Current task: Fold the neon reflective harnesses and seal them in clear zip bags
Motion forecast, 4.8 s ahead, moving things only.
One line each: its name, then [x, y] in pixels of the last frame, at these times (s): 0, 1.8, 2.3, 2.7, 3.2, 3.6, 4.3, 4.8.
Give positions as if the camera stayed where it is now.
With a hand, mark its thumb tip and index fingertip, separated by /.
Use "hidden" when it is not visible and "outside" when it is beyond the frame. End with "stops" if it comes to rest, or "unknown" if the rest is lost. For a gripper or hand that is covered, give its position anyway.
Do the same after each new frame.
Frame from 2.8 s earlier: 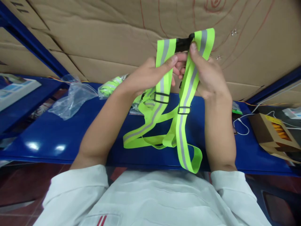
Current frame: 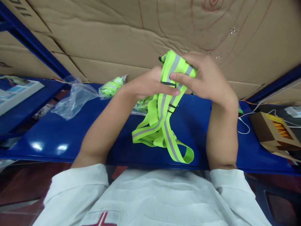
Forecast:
neon reflective harness: [166, 104] [167, 85] [166, 87] [172, 73] [174, 74] [174, 75] [165, 72] [166, 76]
left hand: [183, 96]/[183, 86] [181, 96]/[179, 84] [179, 99]/[179, 84] [180, 95]/[181, 85] [178, 98]/[178, 98] [175, 96]/[173, 99] [178, 90]/[174, 91] [173, 96]/[172, 97]
right hand: [168, 78]/[180, 80] [195, 40]/[169, 46] [163, 75]/[160, 53] [173, 53]/[175, 45] [184, 47]/[175, 66] unknown

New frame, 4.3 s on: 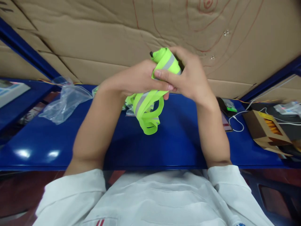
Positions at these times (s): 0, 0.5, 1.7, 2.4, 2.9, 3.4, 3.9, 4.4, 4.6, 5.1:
neon reflective harness: [162, 72] [163, 77] [178, 69] [185, 70] [182, 78] [179, 66] [151, 76] [157, 72] [160, 70] [170, 64]
left hand: [176, 91]/[171, 92] [170, 97]/[170, 98] [173, 100]/[185, 92] unknown
right hand: [154, 72]/[155, 58] [160, 66]/[166, 70] [187, 44]/[185, 31] [188, 43]/[188, 23] [186, 47]/[184, 15] [183, 46]/[185, 28] [166, 48]/[158, 45] [148, 86]/[151, 49] [153, 79]/[156, 52] [170, 47]/[175, 52]

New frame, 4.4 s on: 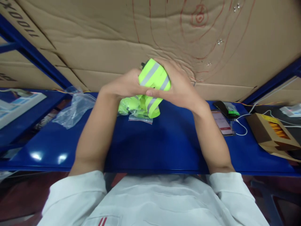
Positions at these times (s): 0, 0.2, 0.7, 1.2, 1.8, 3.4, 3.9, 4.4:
neon reflective harness: [154, 80] [158, 79] [166, 74] [162, 77] [156, 78] [165, 71] [166, 65] [177, 73]
clear zip bag: [74, 110] [74, 110] [74, 110] [74, 110] [74, 110] [74, 110] [74, 110] [80, 104]
left hand: [158, 95]/[156, 87] [161, 97]/[161, 89] [169, 98]/[170, 95] [165, 102]/[169, 91] [166, 100]/[164, 93] [162, 83]/[161, 61] [154, 50]/[158, 58] [90, 106]/[67, 98]
right hand: [146, 93]/[149, 61] [151, 87]/[153, 63] [164, 60]/[170, 63] [164, 57]/[166, 70] [148, 90]/[146, 62] [171, 50]/[162, 63] [154, 73]/[168, 62] [167, 90]/[178, 62]

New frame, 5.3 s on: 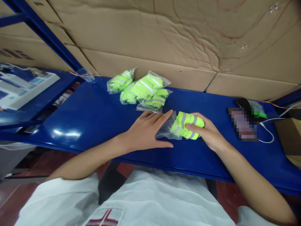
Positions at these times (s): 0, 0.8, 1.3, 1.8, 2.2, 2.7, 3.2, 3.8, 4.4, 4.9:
neon reflective harness: [187, 126] [184, 130] [156, 123] [148, 132] [160, 137] [162, 142] [164, 141] [167, 144] [172, 155] [173, 158]
clear zip bag: [168, 127] [160, 126] [160, 130] [151, 132] [168, 130] [167, 134] [168, 133] [171, 137] [174, 149] [174, 154]
left hand: [171, 146]/[172, 111] [175, 140]/[181, 116] [178, 138]/[183, 120] [190, 155]/[199, 127] [174, 123]/[170, 123] [175, 117]/[171, 122] [173, 112]/[174, 116] [177, 120]/[177, 123] [181, 127]/[181, 131] [181, 134]/[180, 132]
right hand: [184, 125]/[186, 119] [182, 128]/[186, 120] [177, 131]/[182, 127] [177, 137]/[173, 134] [181, 134]/[185, 113] [186, 127]/[188, 119] [196, 123]/[198, 127] [192, 126]/[194, 129] [187, 131]/[189, 134] [183, 136]/[181, 134]

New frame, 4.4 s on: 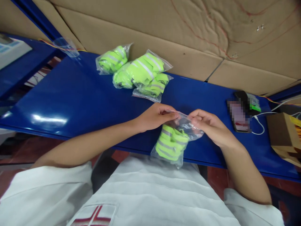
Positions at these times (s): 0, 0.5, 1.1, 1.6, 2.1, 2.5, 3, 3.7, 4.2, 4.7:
neon reflective harness: [171, 144] [174, 148] [197, 162] [200, 167] [182, 146] [185, 150] [183, 154] [197, 122] [209, 92] [215, 91]
clear zip bag: [174, 138] hidden hidden hidden [215, 168] hidden hidden [227, 125] [231, 82] [241, 84]
neon reflective harness: [112, 60] [112, 60] [112, 60] [112, 60] [112, 60] [112, 60] [112, 60] [112, 60] [119, 58] [118, 58]
clear zip bag: [113, 59] [113, 59] [113, 59] [113, 59] [113, 59] [113, 59] [113, 59] [113, 59] [120, 57] [119, 57]
left hand: [183, 116]/[181, 120] [182, 123]/[179, 121] [178, 123]/[176, 122] [172, 115]/[173, 117] [166, 110]/[170, 107] [166, 110]/[171, 106] [169, 114]/[165, 118] [146, 90]/[156, 85] [124, 61]/[116, 44] [114, 59]/[110, 52]
right hand: [189, 120]/[189, 124] [183, 125]/[181, 123] [180, 125]/[178, 125] [183, 120]/[174, 121] [176, 113]/[171, 113] [173, 115]/[171, 113] [170, 116]/[171, 117] [207, 98]/[202, 102] [191, 106]/[190, 98] [196, 104]/[195, 92]

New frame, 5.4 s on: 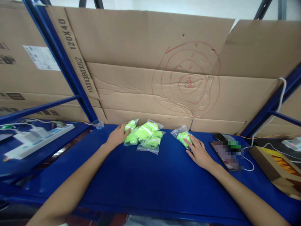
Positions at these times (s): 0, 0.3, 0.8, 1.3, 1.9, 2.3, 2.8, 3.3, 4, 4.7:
neon reflective harness: [130, 126] [128, 123] [166, 152] [160, 154] [161, 158] [165, 161] [166, 163] [168, 159] [173, 152] [175, 147]
clear zip bag: [131, 126] [128, 122] [170, 154] [162, 157] [163, 162] [167, 164] [168, 164] [169, 160] [166, 152] hidden
left hand: [130, 129]/[127, 125] [125, 124]/[123, 122] [155, 156]/[167, 154] [170, 181]/[161, 174] [165, 172]/[160, 177] [162, 174]/[166, 150] [158, 168]/[165, 154] [161, 167]/[167, 153] [153, 153]/[160, 146] unknown
right hand: [188, 149]/[184, 140] [188, 149]/[184, 140] [178, 159]/[176, 164] [164, 174]/[165, 178] [173, 167]/[176, 169] [176, 167]/[171, 162] [170, 174]/[170, 165] [172, 166]/[171, 160] [181, 151]/[179, 149] [186, 148]/[191, 136]

